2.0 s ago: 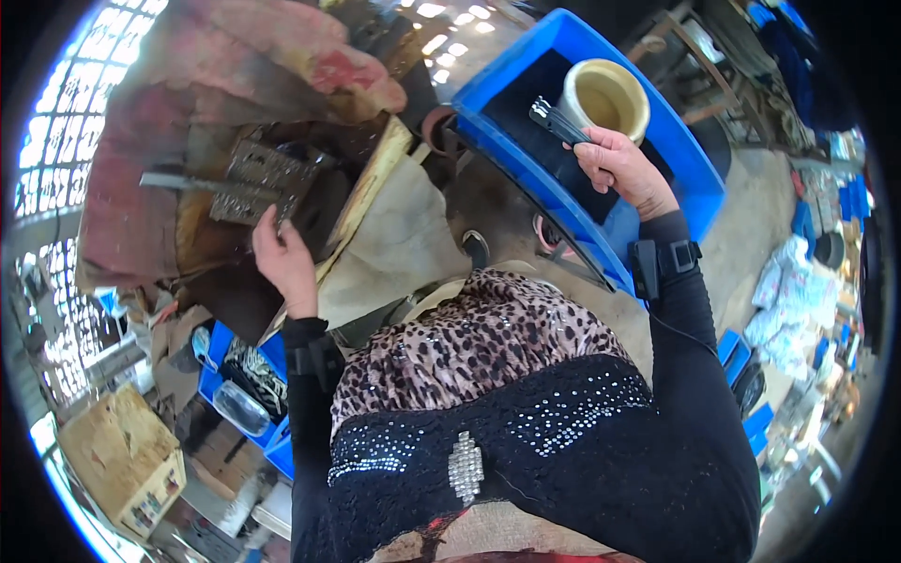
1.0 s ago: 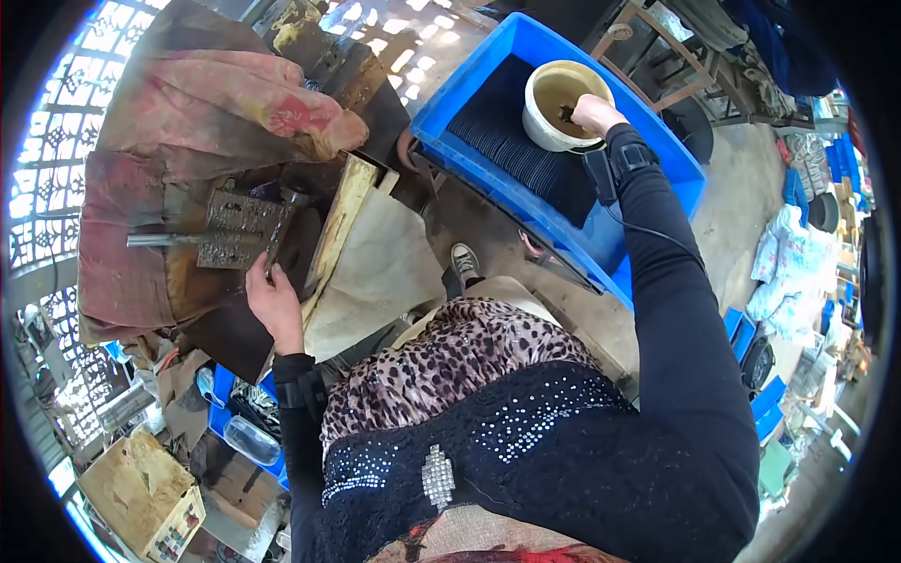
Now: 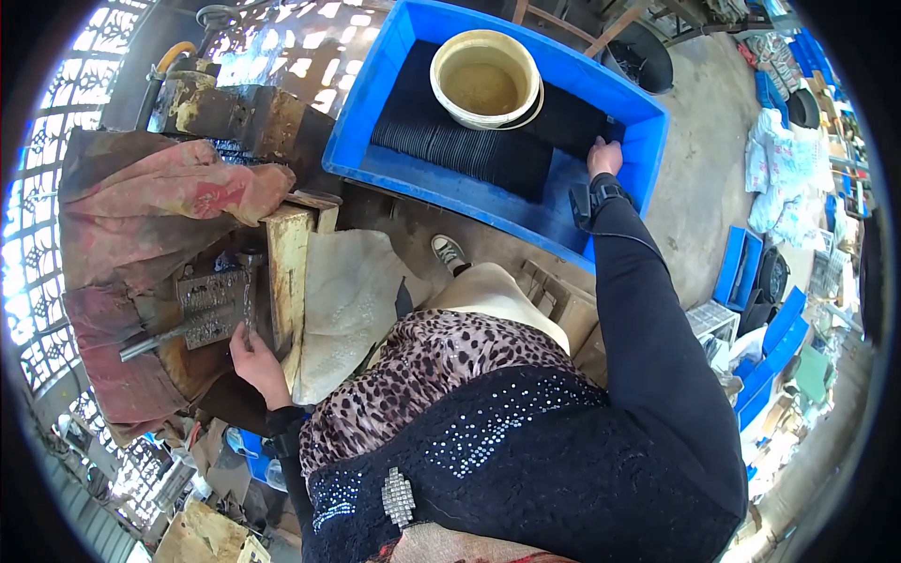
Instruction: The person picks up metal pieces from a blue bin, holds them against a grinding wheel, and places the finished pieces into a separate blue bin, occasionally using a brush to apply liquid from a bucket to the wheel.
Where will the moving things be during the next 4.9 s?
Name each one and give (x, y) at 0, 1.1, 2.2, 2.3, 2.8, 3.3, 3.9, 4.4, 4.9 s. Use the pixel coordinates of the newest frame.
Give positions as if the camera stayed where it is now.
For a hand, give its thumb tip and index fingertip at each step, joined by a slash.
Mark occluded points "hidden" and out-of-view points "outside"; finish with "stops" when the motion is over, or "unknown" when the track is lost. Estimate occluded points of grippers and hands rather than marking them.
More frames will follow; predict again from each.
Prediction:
hinged metal clamp plate with lever handle: (208, 312) (208, 312) (199, 320) (197, 319) (192, 318) (187, 319) (193, 320) stops
right hand: (599, 138)/(602, 146) (561, 131)/(569, 130) (125, 322)/(125, 300) (122, 317)/(124, 297) (118, 311)/(126, 296) (115, 309)/(123, 292) (111, 307)/(118, 286) stops

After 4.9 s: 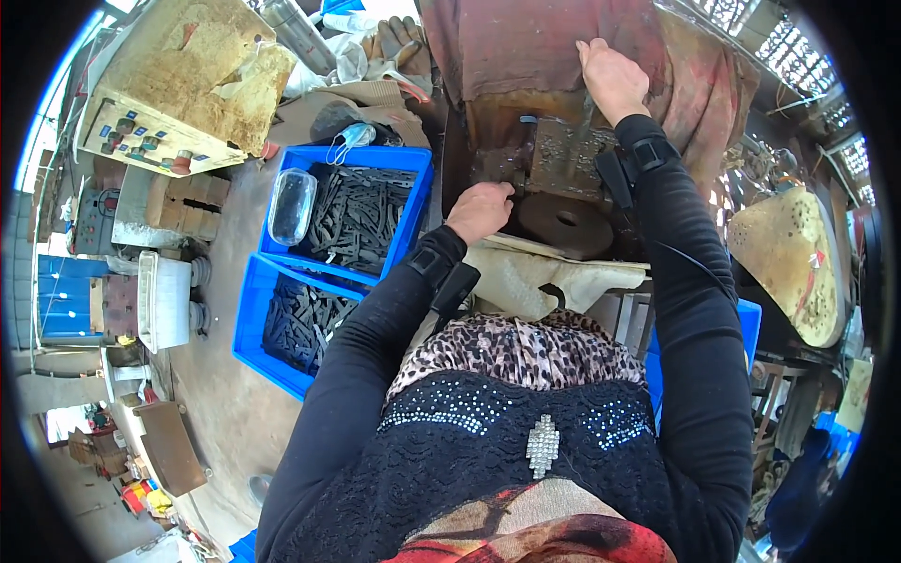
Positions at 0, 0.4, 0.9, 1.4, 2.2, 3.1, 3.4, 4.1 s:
hinged metal clamp plate with lever handle: (573, 152) (574, 163) (579, 220) (572, 238) stops
dark flat metal blade: hidden hidden hidden (554, 178) (642, 185) (662, 205) stops
left hand: (510, 205)/(508, 194) (508, 185)/(510, 156) (523, 193)/(524, 185) (522, 191)/(518, 193) (364, 210)/(366, 206) (362, 248)/(353, 248) (382, 251)/(363, 253) (391, 255)/(399, 247)
right hand: (580, 46)/(597, 56) (596, 117)/(614, 121) (572, 311)/(576, 308) (594, 239)/(594, 236) (631, 199)/(624, 198) (649, 215)/(642, 213) unknown

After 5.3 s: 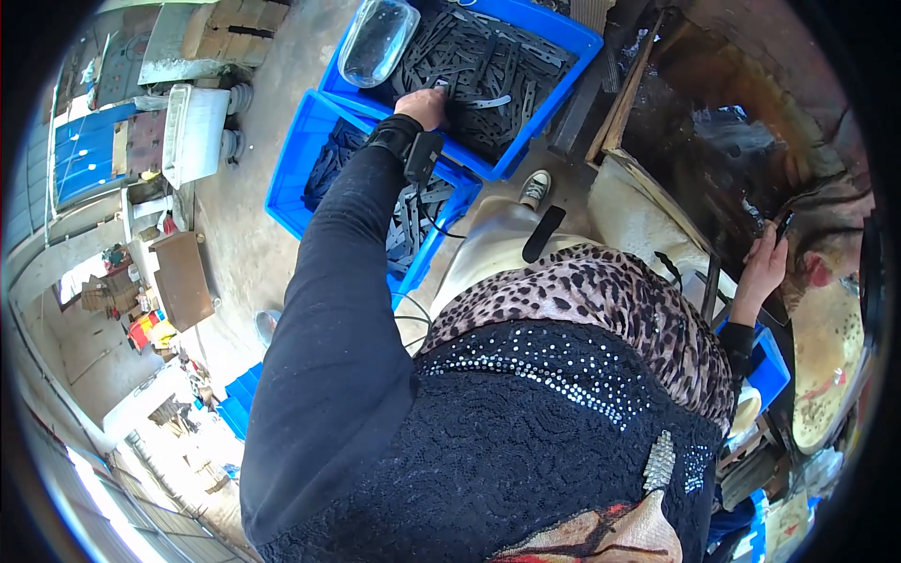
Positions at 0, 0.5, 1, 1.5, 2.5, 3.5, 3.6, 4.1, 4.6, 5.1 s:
dark flat metal blade: (783, 227) (770, 222) (774, 223) (770, 213) (787, 255) (768, 207) (768, 205) (781, 186) (792, 193) (791, 197)
dark flat metal blade pieces: (442, 90) (420, 79) outside (442, 53) (496, 50) (474, 57) (471, 55) (713, 143) (744, 186) (748, 173)
left hand: (440, 111)/(437, 101) (400, 94)/(397, 93) (518, 24)/(529, 18) (444, 59)/(444, 61) (486, 65)/(506, 60) (475, 59)/(476, 60) (472, 60)/(475, 61) (693, 157)/(702, 143) (732, 201)/(754, 185) (715, 157)/(728, 156)
right hand: (769, 228)/(763, 219) (756, 224)/(753, 216) (760, 225)/(756, 212) (756, 218)/(753, 209) (775, 258)/(773, 248) (755, 209)/(753, 199) (755, 208)/(753, 198) (765, 190)/(762, 166) (777, 192)/(770, 170) (783, 194)/(786, 174)

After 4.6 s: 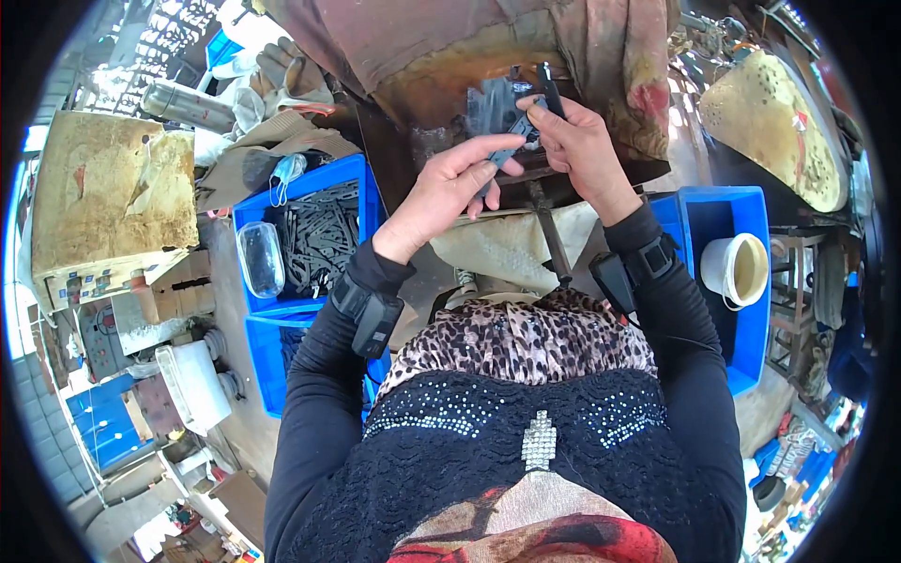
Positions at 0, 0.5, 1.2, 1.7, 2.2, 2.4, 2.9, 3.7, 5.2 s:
hinged metal clamp plate with lever handle: (535, 177) (535, 177) (523, 168) (513, 140) (508, 97) stops
dark flat metal blade: (550, 93) (550, 98) (552, 270) (550, 189) outside outside (552, 90) hidden (552, 129)
dark flat metal blade pieces: (507, 146) (505, 131) (490, 128) (424, 117) (432, 127) (433, 126) (434, 131) hidden (402, 138)
left hand: (500, 173)/(513, 135) (477, 153)/(489, 137) (465, 150)/(479, 141) (425, 163)/(438, 132) (427, 176)/(438, 137) (429, 176)/(440, 138) (428, 181)/(439, 145) (405, 191)/(417, 159) (395, 180)/(410, 150)
right hand: (535, 113)/(520, 104) (536, 108)/(531, 89) (541, 288)/(539, 256) (533, 198)/(531, 170) (476, 0)/outside outside (556, 97)/(560, 90) (551, 152)/(553, 148) (562, 140)/(569, 145)

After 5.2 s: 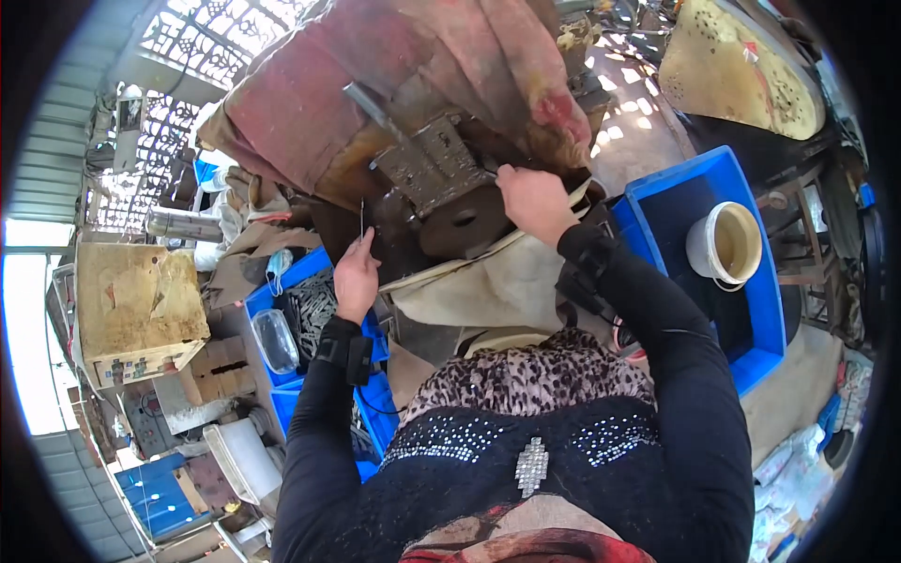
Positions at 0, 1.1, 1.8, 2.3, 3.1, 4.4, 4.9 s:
dark flat metal blade: (490, 175) (481, 175) (484, 172) (481, 173) (491, 176) (435, 99) (348, 76)
dark flat metal blade pieces: (362, 221) (360, 224) (364, 224) (359, 221) (369, 222) (383, 232) (380, 229)
left hand: (366, 259)/(371, 230) (366, 261)/(371, 235) (368, 260)/(373, 235) (365, 258)/(369, 231) (371, 262)/(376, 238) (378, 264)/(382, 244) (377, 261)/(383, 247)
right hand: (502, 183)/(511, 185) (506, 193)/(507, 188) (501, 185)/(509, 186) (505, 190)/(508, 187) (504, 186)/(513, 186) (436, 110)/(451, 107) (347, 85)/(365, 72)

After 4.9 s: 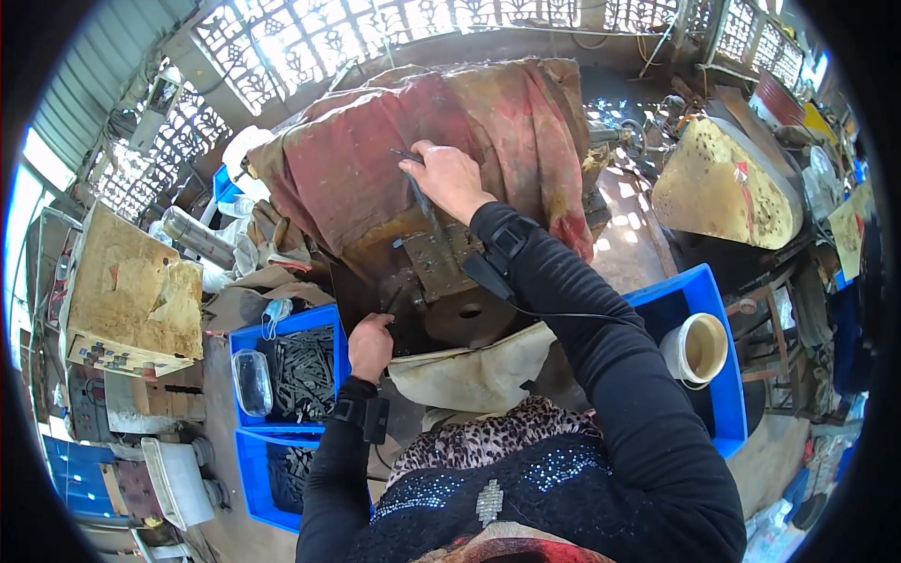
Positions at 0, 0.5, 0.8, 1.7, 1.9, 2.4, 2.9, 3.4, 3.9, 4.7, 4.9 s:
hinged metal clamp plate with lever handle: (442, 253) (440, 256) (437, 258) (439, 257) (436, 258) (434, 258) (435, 258) (439, 259) (464, 302) (464, 312) (464, 312)
dark flat metal blade: (408, 156) (389, 167) (386, 169) (389, 167) (387, 166) (387, 170) (388, 167) (395, 175) (472, 387) (490, 329) (523, 302)
dark flat metal blade pieces: (391, 303) (397, 304) (396, 306) (395, 304) (393, 303) (393, 307) (395, 304) (385, 294) (385, 266) hidden hidden
left hand: (383, 331)/(390, 320) (383, 330)/(392, 323) (384, 332)/(393, 325) (384, 331)/(392, 323) (383, 329)/(390, 321) (383, 330)/(391, 322) (384, 331)/(392, 322) (382, 323)/(388, 312) (382, 304)/(392, 283) (419, 314)/(418, 317) (412, 302)/(411, 309)
right hand: (407, 165)/(422, 157) (394, 177)/(407, 175) (395, 179)/(408, 177) (395, 178)/(408, 175) (395, 177)/(408, 175) (395, 178)/(407, 176) (395, 177)/(408, 177) (401, 186)/(416, 184) (479, 388)/(476, 380) (487, 350)/(487, 352) (508, 309)/(503, 312)

